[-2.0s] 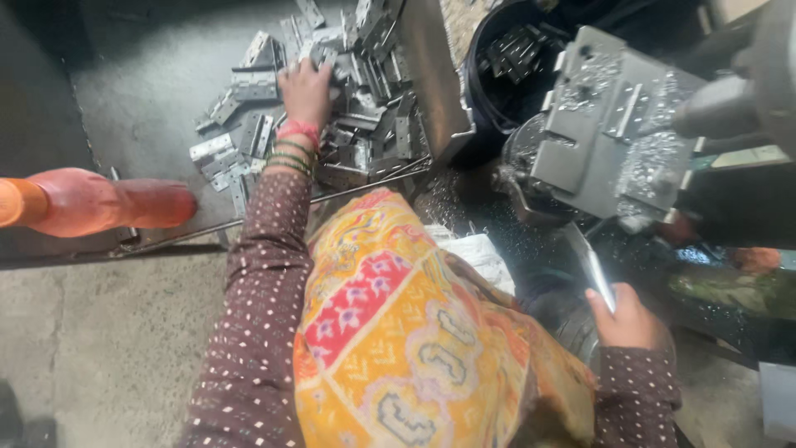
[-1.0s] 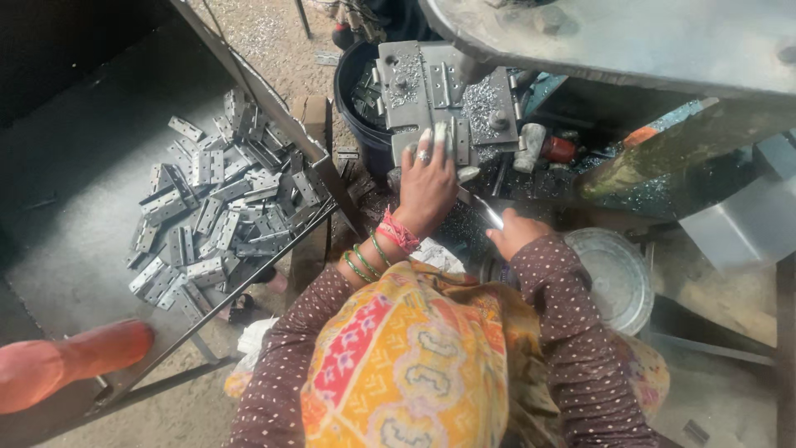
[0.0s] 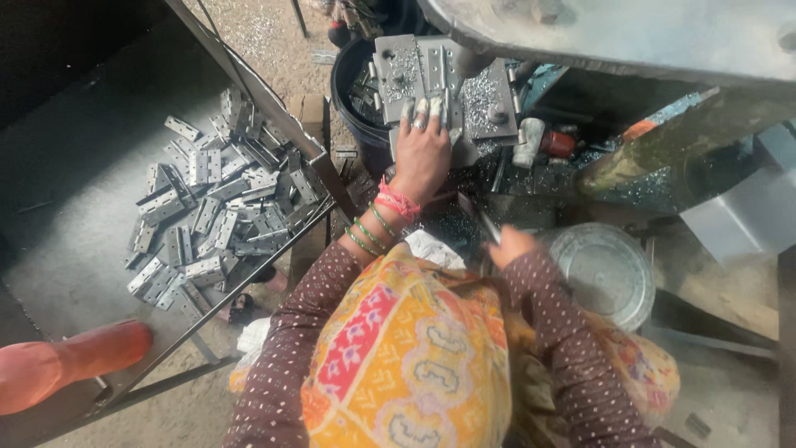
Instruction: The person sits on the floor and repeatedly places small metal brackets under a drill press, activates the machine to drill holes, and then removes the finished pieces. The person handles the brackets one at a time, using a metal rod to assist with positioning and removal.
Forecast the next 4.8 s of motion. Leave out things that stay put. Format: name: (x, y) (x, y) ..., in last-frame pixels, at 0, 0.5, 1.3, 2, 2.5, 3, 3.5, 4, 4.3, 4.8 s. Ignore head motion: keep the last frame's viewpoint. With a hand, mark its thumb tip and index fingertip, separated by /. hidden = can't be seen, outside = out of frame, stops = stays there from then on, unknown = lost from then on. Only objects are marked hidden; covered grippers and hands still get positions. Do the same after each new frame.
small steel hinge: (440, 67) (437, 40) hidden hidden hidden hidden hidden hidden hidden hidden
small steel hinge: (450, 112) (447, 93) (448, 68) (467, 150) (436, 106) (449, 114) (445, 111) (448, 102) (447, 87) (439, 70)
left hand: (442, 134)/(438, 121) (439, 127)/(436, 116) (441, 111)/(439, 107) (460, 179)/(465, 159) (431, 131)/(423, 99) (441, 142)/(439, 121) (441, 139)/(438, 122) (444, 132)/(438, 112) (439, 117)/(437, 105) (437, 115)/(437, 99)

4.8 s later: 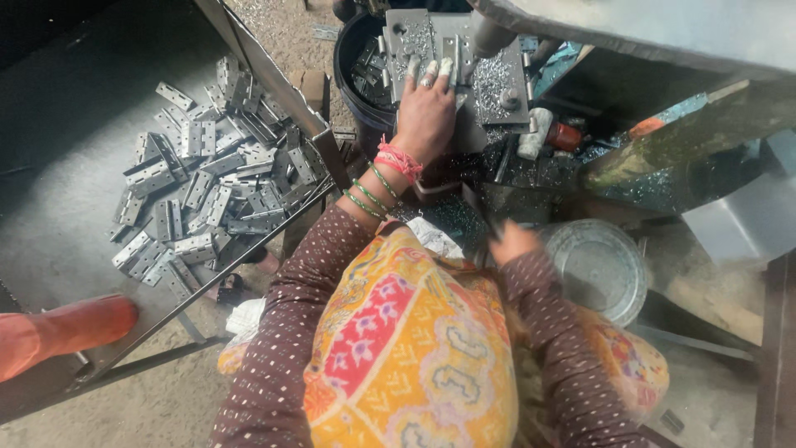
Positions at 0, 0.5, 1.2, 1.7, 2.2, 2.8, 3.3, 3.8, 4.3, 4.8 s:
metal drill press lever: (483, 215) (494, 211) (486, 208) (486, 209) (489, 207) (519, 238) (519, 238) (519, 238) (519, 238) (485, 211)
small steel hinge: hidden hidden (232, 150) (255, 126) (442, 172) (458, 183) (455, 187) (463, 168) (457, 122) (451, 102)
left hand: (447, 104)/(448, 87) (377, 154)/(369, 132) (229, 149)/(223, 137) (269, 137)/(242, 110) (429, 192)/(432, 152) (445, 207)/(441, 169) (440, 199)/(435, 174) (451, 194)/(439, 152) (459, 165)/(468, 142) (446, 131)/(444, 112)
right hand: (484, 237)/(501, 234) (490, 233)/(515, 230) (486, 232)/(512, 233) (486, 229)/(510, 228) (468, 215)/(494, 187) (464, 196)/(491, 183) (460, 191)/(487, 186) (479, 175)/(496, 172) (494, 216)/(520, 193) (485, 236)/(502, 235)

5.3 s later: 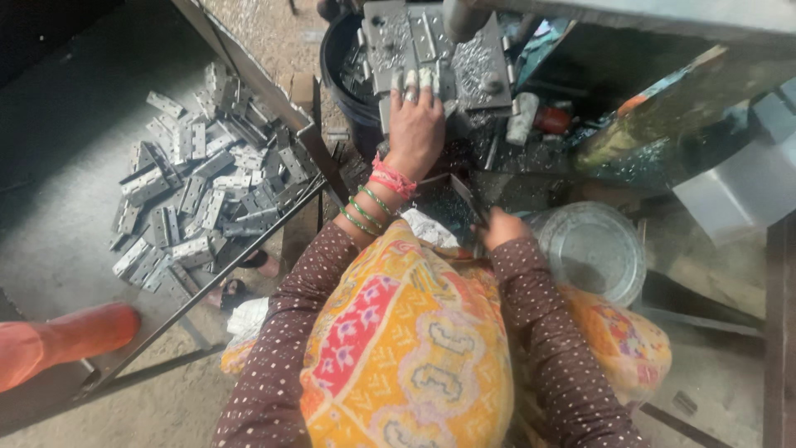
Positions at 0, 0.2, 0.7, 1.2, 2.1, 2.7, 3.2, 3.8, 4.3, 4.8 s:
metal drill press lever: (470, 204) (479, 193) (483, 195) (480, 197) (482, 188) (483, 193) (469, 198) (467, 208) (469, 208) (465, 199)
small steel hinge: (428, 37) (428, 38) (430, 28) (426, 15) hidden hidden hidden hidden hidden hidden
small steel hinge: (437, 82) (438, 81) (439, 73) (435, 59) (448, 122) (434, 97) (437, 80) (434, 63) (437, 47) (430, 48)
left hand: (435, 117)/(433, 97) (434, 115)/(431, 101) (435, 106)/(433, 97) (432, 99)/(432, 83) (452, 150)/(457, 131) (438, 128)/(413, 89) (435, 113)/(432, 93) (430, 96)/(427, 85) (430, 92)/(430, 80) (320, 143)/(297, 122)
right hand: (477, 230)/(494, 222) (481, 218)/(497, 210) (484, 219)/(500, 213) (482, 219)/(499, 213) (479, 206)/(501, 194) (477, 209)/(499, 198) (474, 223)/(494, 220) (470, 229)/(484, 228) (479, 226)/(497, 220) (482, 219)/(508, 214)

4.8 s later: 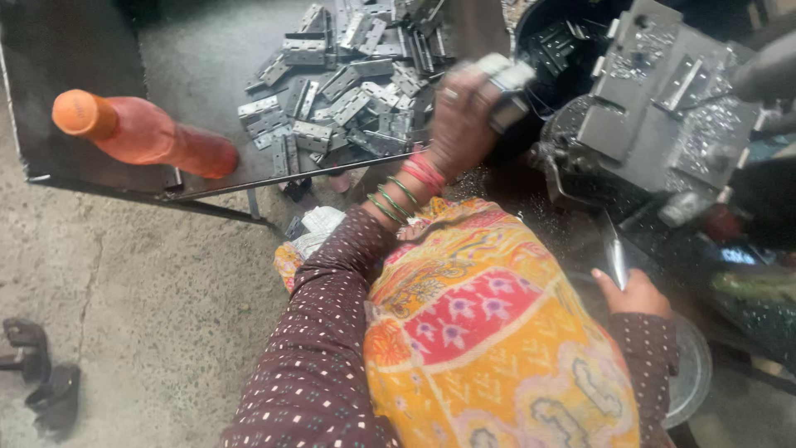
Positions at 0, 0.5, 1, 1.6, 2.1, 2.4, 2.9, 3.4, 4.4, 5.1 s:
metal drill press lever: (613, 253) (614, 259) (612, 254) (611, 253) (582, 256) (609, 253) stops
small steel hinge: (684, 85) (684, 85) (684, 85) (684, 85) (697, 75) (697, 54) (705, 49) (699, 41) hidden hidden
small steel hinge: hidden (344, 33) (582, 50) (666, 128) (671, 126) (676, 102) (684, 102) (683, 92) (684, 152) (669, 153)
left hand: (509, 114)/(510, 83) (353, 56)/(343, 41) (546, 74)/(550, 61) (636, 164)/(644, 139) (635, 155)/(640, 138) (643, 134)/(644, 123) (635, 145)/(637, 134) (636, 134)/(640, 124) (654, 164)/(679, 149) (632, 181)/(644, 148)
right hand: (596, 275)/(621, 285) (596, 280)/(624, 293) (598, 274)/(622, 286) (596, 273)/(617, 281) (568, 276)/(582, 285) (596, 273)/(613, 285) (590, 272)/(609, 284) (591, 271)/(610, 283) (594, 270)/(619, 283) (595, 273)/(618, 283)

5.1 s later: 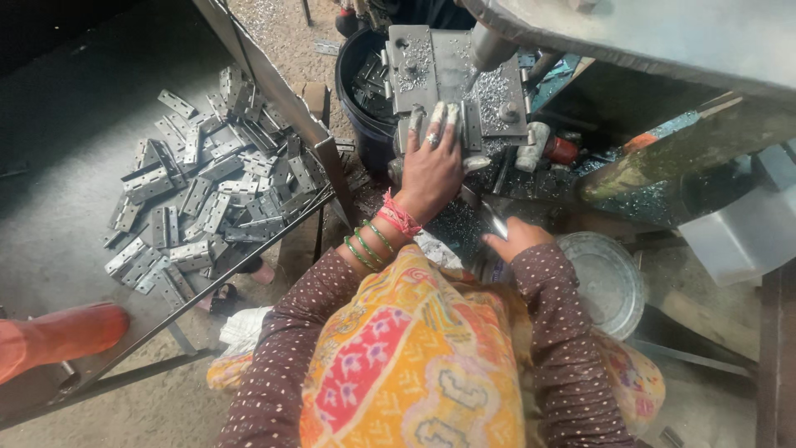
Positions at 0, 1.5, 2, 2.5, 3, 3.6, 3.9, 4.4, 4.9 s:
small steel hinge: (466, 126) (458, 80) (455, 83) (458, 65) (452, 75) stops
small steel hinge: hidden hidden hidden hidden hidden (259, 196) (245, 195) (436, 142) (456, 119)
left hand: (460, 157)/(454, 128) (455, 113)/(452, 99) (452, 116)/(447, 108) (451, 104)/(450, 95) (376, 160)/(362, 137) (255, 203)/(258, 187) (251, 214)/(245, 195) (426, 156)/(434, 143) (459, 144)/(450, 126)
right hand: (486, 238)/(509, 236) (482, 242)/(505, 241) (480, 244)/(494, 247) (485, 238)/(495, 239) (484, 238)/(507, 238) (497, 248)/(525, 251) (492, 243)/(518, 242) (489, 242)/(514, 242) (487, 240)/(509, 236)

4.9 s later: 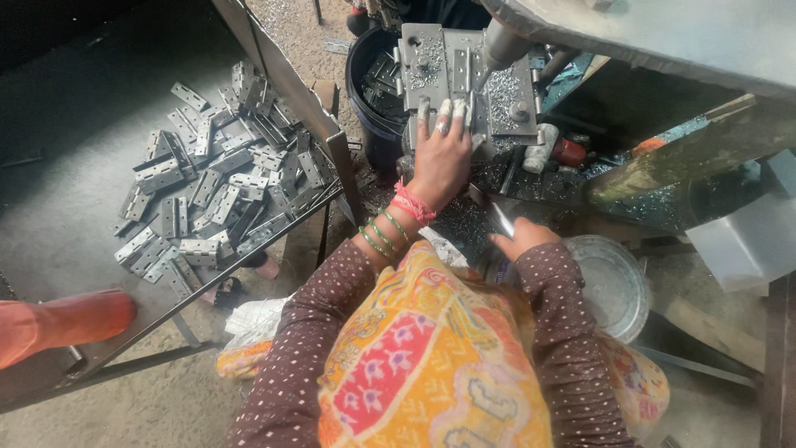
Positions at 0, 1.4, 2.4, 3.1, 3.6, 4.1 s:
small steel hinge: (468, 115) (475, 74) (481, 142) (460, 116) (473, 101) (470, 77)
left hand: (470, 139)/(461, 122) (468, 99)/(467, 84) (479, 173)/(480, 152) (463, 146)/(443, 102) (469, 129)/(467, 109) (465, 111)/(463, 100)

